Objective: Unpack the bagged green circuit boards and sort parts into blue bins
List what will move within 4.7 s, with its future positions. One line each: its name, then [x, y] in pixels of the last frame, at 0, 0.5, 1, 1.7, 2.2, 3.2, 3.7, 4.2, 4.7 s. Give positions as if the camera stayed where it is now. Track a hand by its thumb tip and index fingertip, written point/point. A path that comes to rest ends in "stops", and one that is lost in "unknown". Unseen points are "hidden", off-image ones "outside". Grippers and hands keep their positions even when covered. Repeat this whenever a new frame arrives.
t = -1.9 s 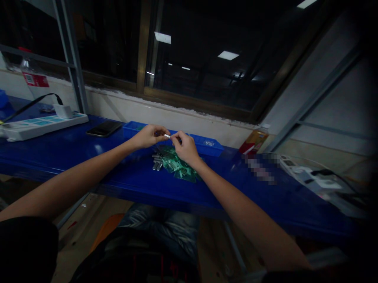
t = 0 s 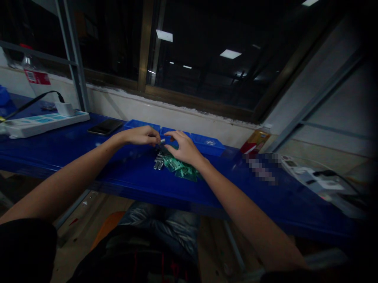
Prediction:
small silver metal strip: [162, 141] [167, 138] [170, 135] [190, 135] hidden hidden hidden hidden hidden
small silver metal strip: hidden hidden hidden hidden [159, 144] [168, 137] [170, 136] [184, 135] hidden
left hand: [157, 142]/[158, 146] [167, 141]/[168, 137] [168, 138]/[169, 136] [159, 153]/[151, 156] [156, 142]/[157, 143] [168, 131]/[162, 143] [167, 137]/[167, 138] [156, 148]/[159, 152] [154, 151]/[157, 150]
right hand: [167, 145]/[164, 137] [169, 139]/[169, 145] [171, 136]/[170, 140] [185, 134]/[187, 138] [179, 135]/[180, 138] [169, 139]/[168, 138] [169, 139]/[168, 136] [184, 135]/[185, 138] [185, 138]/[185, 138]

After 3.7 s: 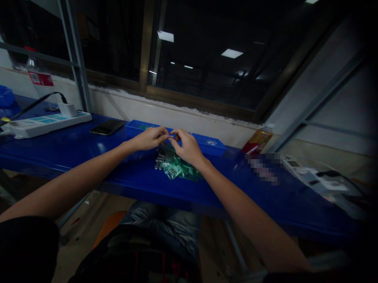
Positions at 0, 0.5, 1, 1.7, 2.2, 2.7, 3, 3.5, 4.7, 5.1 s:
small silver metal strip: [171, 136] [186, 136] hidden hidden hidden hidden hidden hidden hidden hidden
small silver metal strip: hidden hidden [160, 149] [168, 139] [171, 137] [175, 136] [191, 137] hidden hidden hidden
small silver metal strip: hidden hidden hidden hidden hidden hidden hidden [157, 144] [171, 134] [173, 134]
left hand: [169, 137]/[168, 138] [157, 148]/[160, 152] [156, 152]/[159, 150] [165, 139]/[165, 140] [169, 138]/[170, 136] [159, 142]/[157, 148] [159, 148]/[160, 146] [153, 146]/[154, 146] [169, 134]/[166, 136] [169, 135]/[169, 134]
right hand: [171, 139]/[170, 136] [186, 135]/[186, 138] [187, 138]/[186, 138] [168, 145]/[167, 140] [173, 136]/[173, 142] [176, 136]/[177, 138] [187, 135]/[188, 138] [190, 134]/[189, 135] [171, 137]/[170, 138] [171, 137]/[171, 134]

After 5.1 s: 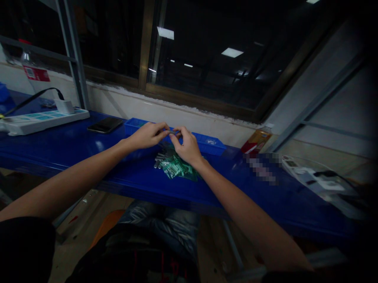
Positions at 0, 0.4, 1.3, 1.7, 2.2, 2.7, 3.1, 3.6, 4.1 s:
small silver metal strip: [173, 133] [172, 132] [187, 131] [193, 135] hidden hidden hidden hidden hidden
small clear bag with metal part: hidden hidden hidden hidden hidden [160, 144] [165, 130] [172, 133] [171, 137]
left hand: [168, 134]/[169, 133] [169, 132]/[168, 134] [164, 136]/[165, 135] [159, 142]/[162, 141] [158, 142]/[161, 142] [155, 143]/[158, 142] [159, 126]/[160, 126] [169, 133]/[167, 132] [166, 135]/[168, 136]
right hand: [171, 135]/[171, 132] [172, 135]/[171, 134] [186, 130]/[185, 133] [189, 134]/[190, 136] [183, 133]/[183, 135] [173, 138]/[174, 140] [171, 135]/[172, 142] [174, 133]/[173, 138] [176, 136]/[170, 139]

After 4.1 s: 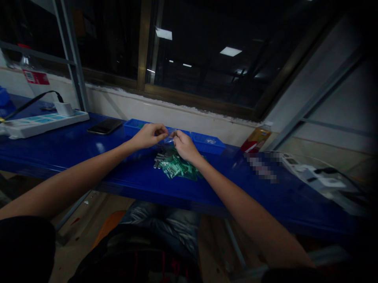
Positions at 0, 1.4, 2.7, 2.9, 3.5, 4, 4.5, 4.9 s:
small clear bag with metal part: [171, 137] [171, 137] [174, 134] [173, 135] [174, 132] [198, 129] [208, 126] [213, 132]
left hand: [166, 136]/[167, 136] [165, 137]/[168, 137] [169, 136]/[171, 137] [170, 136]/[171, 137] [168, 135]/[169, 134] [156, 139]/[156, 137] [158, 146]/[153, 147] [159, 147]/[154, 145]
right hand: [175, 137]/[169, 139] [174, 138]/[169, 135] [176, 128]/[170, 136] [172, 134]/[170, 132] [176, 130]/[171, 136] [200, 127]/[198, 128] [210, 125]/[208, 127] [207, 131]/[210, 130]

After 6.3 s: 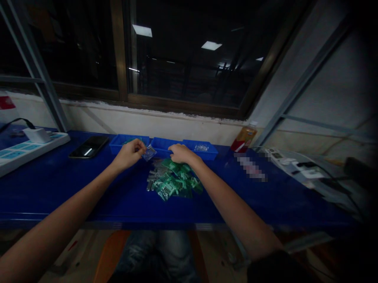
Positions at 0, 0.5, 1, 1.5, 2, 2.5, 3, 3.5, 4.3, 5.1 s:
small clear plastic bag: [149, 153] [149, 155] [148, 153] [148, 154] [149, 155] [148, 157] [149, 156] [149, 158] [149, 159] [157, 151]
left hand: [145, 150]/[144, 150] [146, 151]/[144, 151] [146, 150]/[143, 150] [146, 151]/[144, 150] [147, 150]/[144, 150] [147, 153]/[145, 152] [147, 150]/[145, 150] [148, 153]/[146, 153] [148, 155]/[147, 154] [153, 151]/[154, 151]

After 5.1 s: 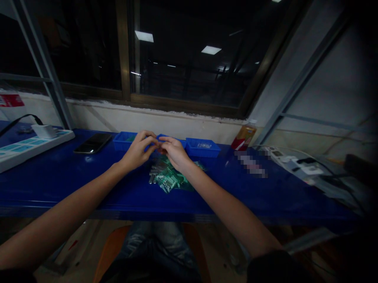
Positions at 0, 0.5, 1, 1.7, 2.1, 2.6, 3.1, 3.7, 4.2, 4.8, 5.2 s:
small clear plastic bag: hidden hidden hidden [146, 159] [164, 133] [164, 138] [162, 139] [182, 132] [192, 134] hidden hidden
small clear plastic bag: hidden hidden hidden hidden hidden hidden hidden hidden [155, 155] [165, 142] [165, 141]
left hand: [156, 145]/[157, 145] [150, 149]/[151, 148] [145, 144]/[144, 143] [144, 159]/[141, 159] [158, 133]/[161, 132] [158, 138]/[163, 139] [159, 133]/[162, 142] [160, 145]/[163, 142] [152, 153]/[154, 152] [159, 143]/[164, 142] [160, 139]/[161, 131]
right hand: [159, 141]/[156, 139] [189, 136]/[194, 134] [180, 147]/[178, 146] [179, 144]/[175, 144] [172, 143]/[167, 143] [163, 139]/[164, 142] [165, 143]/[162, 141] [178, 131]/[176, 133] [188, 134]/[187, 132] [169, 139]/[168, 141] [167, 141]/[170, 140]

